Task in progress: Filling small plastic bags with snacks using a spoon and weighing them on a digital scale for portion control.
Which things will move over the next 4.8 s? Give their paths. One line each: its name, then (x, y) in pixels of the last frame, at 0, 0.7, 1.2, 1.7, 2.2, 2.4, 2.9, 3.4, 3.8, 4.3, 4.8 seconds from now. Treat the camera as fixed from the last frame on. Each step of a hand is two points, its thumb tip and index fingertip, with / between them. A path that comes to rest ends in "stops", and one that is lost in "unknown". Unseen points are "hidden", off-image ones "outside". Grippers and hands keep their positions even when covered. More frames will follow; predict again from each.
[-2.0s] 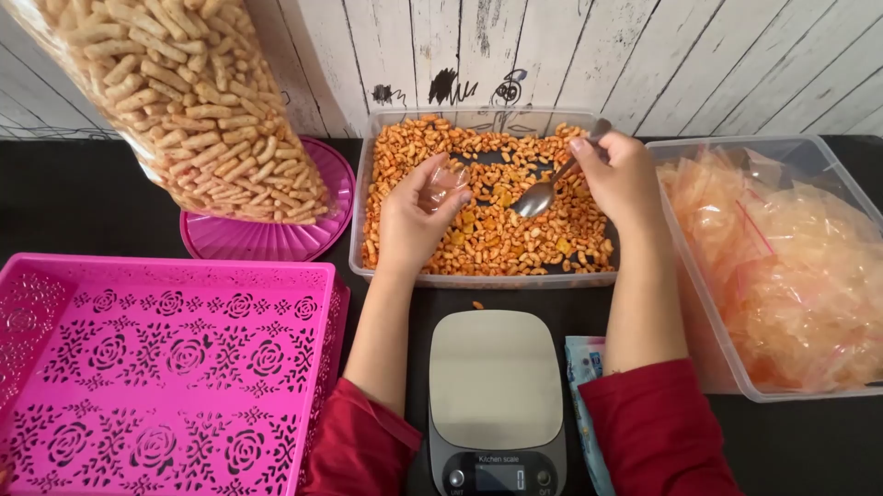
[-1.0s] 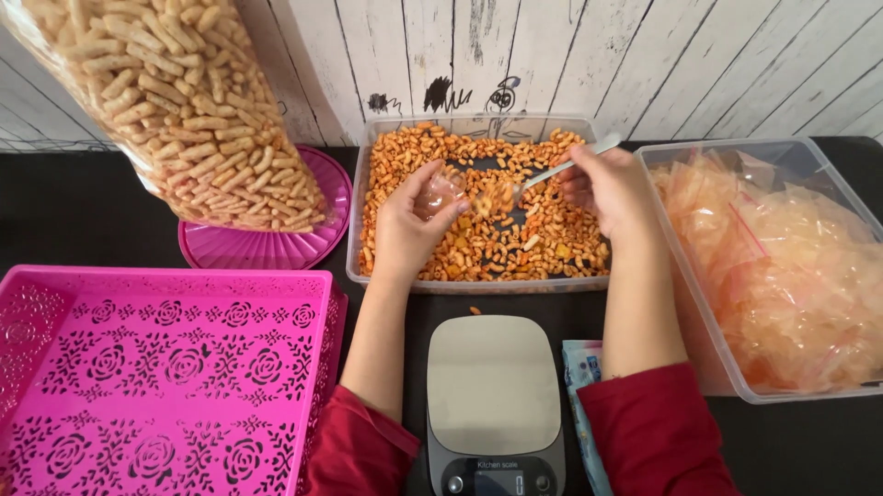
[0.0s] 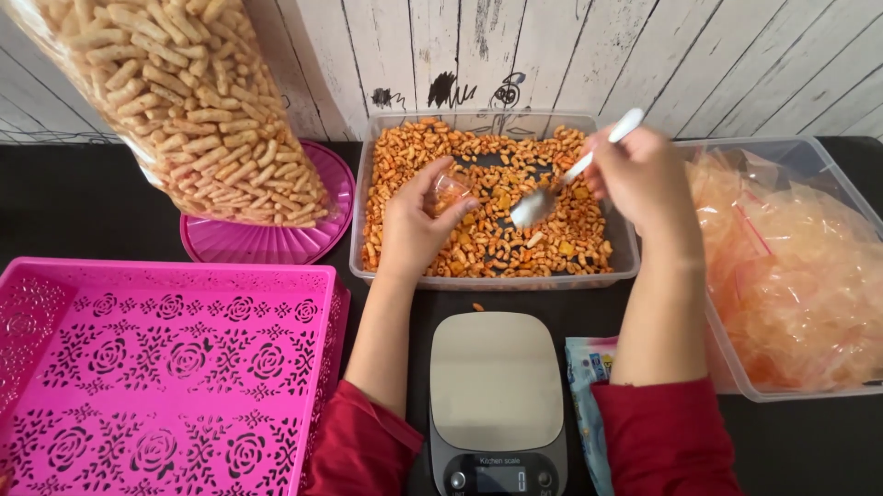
metal spoon: (573, 172) (505, 216) (574, 151) (506, 167) (556, 179) (528, 201) (527, 208) (551, 144) (571, 131) (519, 261) (524, 268)
small clear zip bag: (447, 194) (446, 194) (453, 196) (457, 200) (445, 193) (446, 192) (446, 195) (458, 199) (444, 202) (469, 240) (509, 340)
left hand: (484, 205)/(453, 159) (481, 205)/(450, 157) (485, 211)/(454, 159) (496, 210)/(471, 159) (477, 196)/(450, 157) (478, 197)/(451, 156) (480, 199)/(452, 156) (497, 216)/(464, 159) (451, 175)/(454, 145) (460, 211)/(495, 187) (521, 298)/(528, 297)
right hand: (600, 143)/(590, 150) (520, 189)/(521, 197) (608, 123)/(596, 135) (518, 152)/(513, 158) (579, 156)/(575, 160) (550, 176)/(546, 179) (542, 181)/(541, 190) (587, 110)/(574, 126) (602, 118)/(588, 122) (523, 289)/(515, 263) (526, 318)/(537, 285)

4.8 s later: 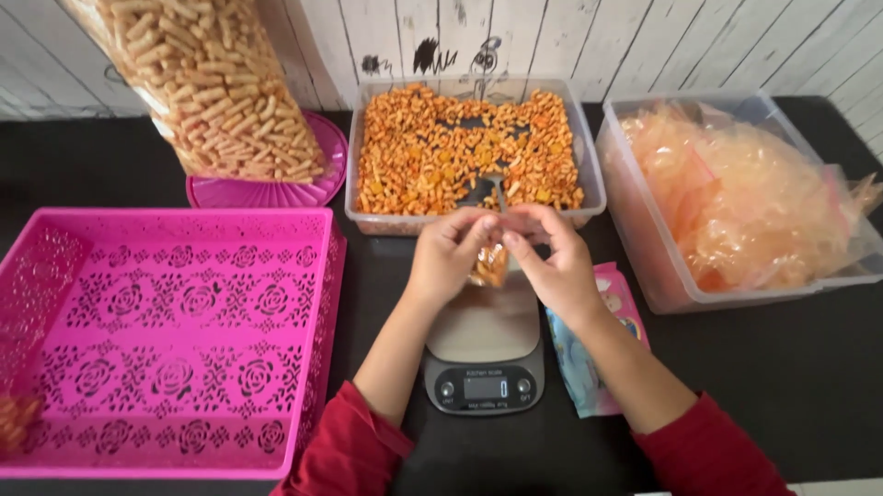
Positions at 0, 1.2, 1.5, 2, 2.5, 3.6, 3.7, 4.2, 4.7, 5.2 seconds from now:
metal spoon: (501, 197) (501, 197) (501, 197) (501, 197) (501, 197) (522, 130) (516, 138) (516, 158) (531, 111) (515, 119)
small clear zip bag: (487, 258) (475, 310) (475, 310) (478, 310) (473, 221) (422, 149) (423, 151) (429, 152) (437, 158) (439, 163)
left hand: (497, 220)/(504, 220) (397, 248)/(414, 244) (402, 249)/(421, 246) (478, 287)/(472, 268) (485, 217)/(467, 233) (452, 162)/(418, 113) (451, 159)/(420, 115) (463, 167)/(431, 113) (473, 177)/(440, 119) (473, 181)/(440, 122)
right hand: (502, 237)/(511, 208) (524, 257)/(517, 247) (524, 259)/(516, 249) (503, 270)/(503, 244) (516, 207)/(491, 206) (528, 118)/(521, 126) (518, 130)/(518, 129) (524, 134)/(523, 147) (553, 84)/(540, 97) (536, 95)/(524, 110)

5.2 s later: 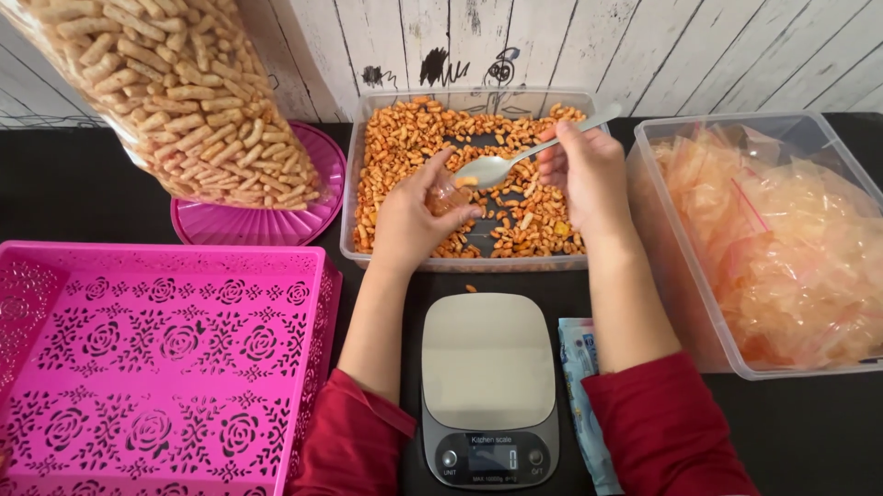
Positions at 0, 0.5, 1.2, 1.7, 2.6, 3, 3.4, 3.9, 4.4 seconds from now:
metal spoon: (535, 150) (559, 149) (523, 202) (562, 145) (503, 230) (512, 242) stops
small clear zip bag: (447, 197) (438, 191) (437, 190) (441, 193) (440, 225) (495, 263) (495, 369) (483, 374) (483, 374)
left hand: (485, 219)/(449, 150) (479, 206)/(439, 145) (479, 206)/(438, 143) (481, 214)/(442, 147) (430, 200)/(461, 143) (493, 241)/(503, 215) (495, 341)/(493, 326) (424, 321)/(416, 302) (422, 318)/(416, 303)
right hand: (562, 124)/(546, 139) (580, 129)/(565, 138) (534, 177)/(534, 187) (585, 123)/(569, 134) (516, 234)/(508, 218) (517, 302)/(524, 237) (517, 344)/(515, 334) (544, 331)/(529, 310) (556, 327)/(542, 306)

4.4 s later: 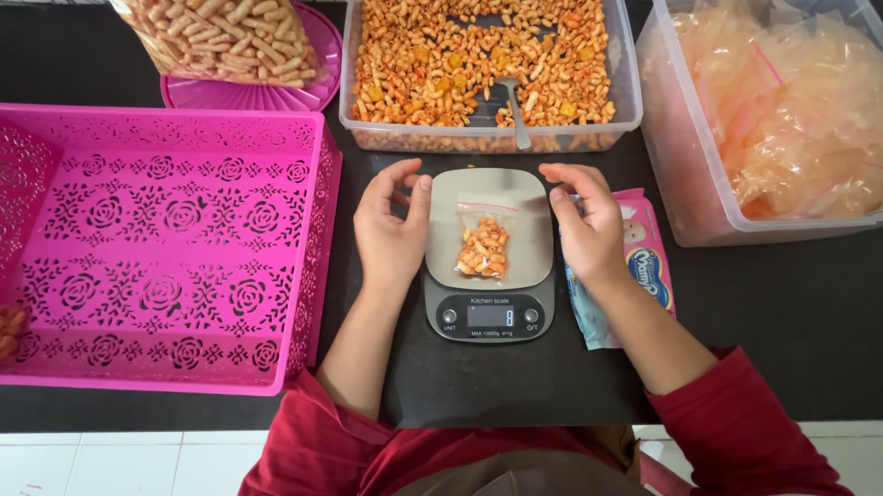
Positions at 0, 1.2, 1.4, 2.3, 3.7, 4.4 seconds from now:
small clear zip bag: (483, 240) (328, 273) (31, 283) outside hidden hidden
left hand: (423, 179)/(417, 164) (279, 263)/(295, 259) outside outside (444, 100)/(448, 89) (437, 101)/(441, 95)
right hand: (556, 191)/(543, 168) (564, 191)/(555, 169) (564, 189)/(558, 168) (562, 183)/(554, 162) (559, 187)/(548, 165) (821, 40)/(790, 30)

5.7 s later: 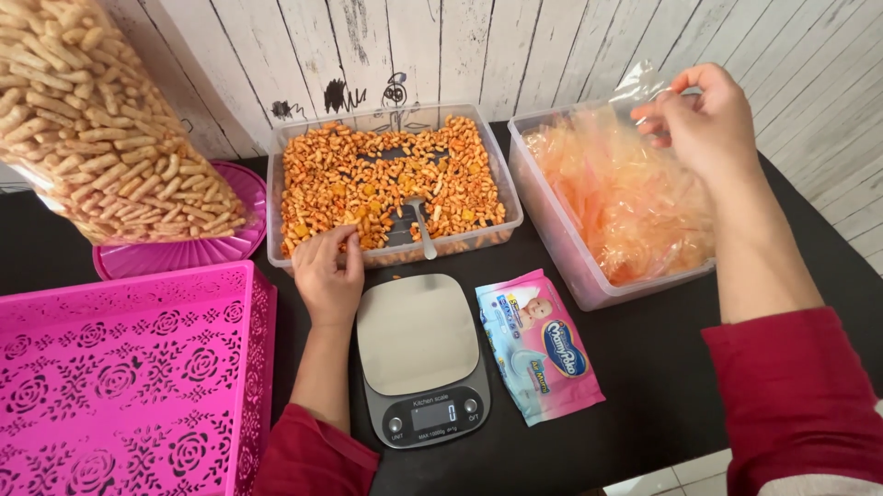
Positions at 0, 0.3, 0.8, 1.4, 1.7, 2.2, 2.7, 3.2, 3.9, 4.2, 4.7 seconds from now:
metal spoon: (422, 226) (422, 226) (422, 226) (422, 226) (422, 226) (422, 226) (422, 226) (422, 226) (422, 226) (411, 216) (426, 160)
small clear zip bag: (639, 94) (685, 57) (618, 165) (618, 159) (457, 184) (364, 158) (361, 143) (370, 160) (349, 166) (318, 166) (320, 175)
left hand: (350, 235)/(354, 230) (350, 235)/(354, 230) (350, 235)/(354, 228) (347, 233)/(348, 225) (398, 224)/(390, 195) (357, 163)/(354, 153) (365, 164)/(352, 166) (357, 164)/(354, 156) (379, 179)/(354, 143) (346, 171)/(315, 141) (351, 178)/(320, 149)
right hand: (669, 100)/(669, 98) (764, 20)/(776, 20) (635, 179)/(624, 148) (611, 170)/(611, 176) (461, 191)/(463, 153) (373, 154)/(368, 143) (390, 144)/(376, 139) (386, 151)/(373, 140) (413, 162)/(387, 162) (411, 204)/(401, 210) (425, 129)/(428, 152)

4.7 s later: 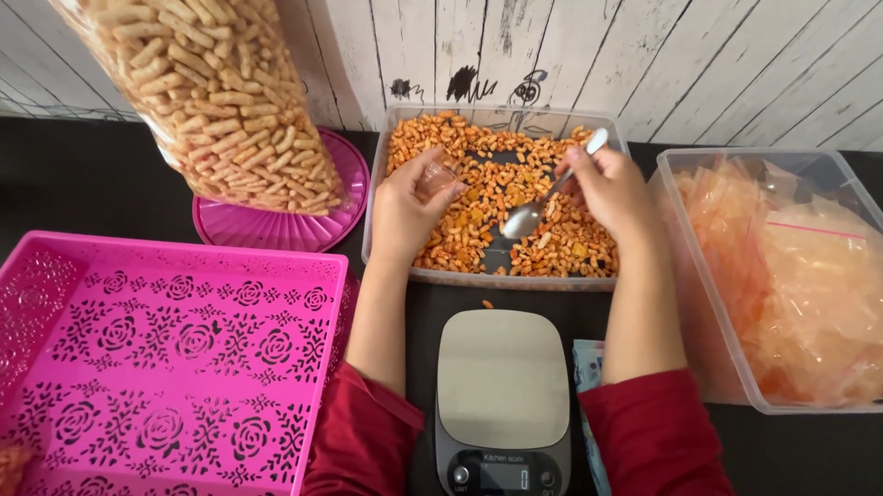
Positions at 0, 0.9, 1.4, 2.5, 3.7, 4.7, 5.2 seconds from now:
metal spoon: (555, 186) (517, 224) (530, 200) (554, 176) (499, 226) (542, 162) (568, 149)
small clear zip bag: (436, 180) (437, 184) (440, 182) (447, 181) (448, 183) (481, 193) (451, 184)
left hand: (467, 190)/(442, 152) (468, 193)/(442, 153) (469, 192)/(442, 152) (482, 190)/(455, 154) (483, 190)/(453, 152) (508, 218)/(491, 161) (488, 192)/(460, 155)
right hand: (569, 155)/(561, 178) (519, 203)/(519, 217) (549, 174)/(542, 187) (574, 155)/(571, 161) (513, 201)/(511, 206) (574, 129)/(562, 146) (613, 123)/(599, 133)

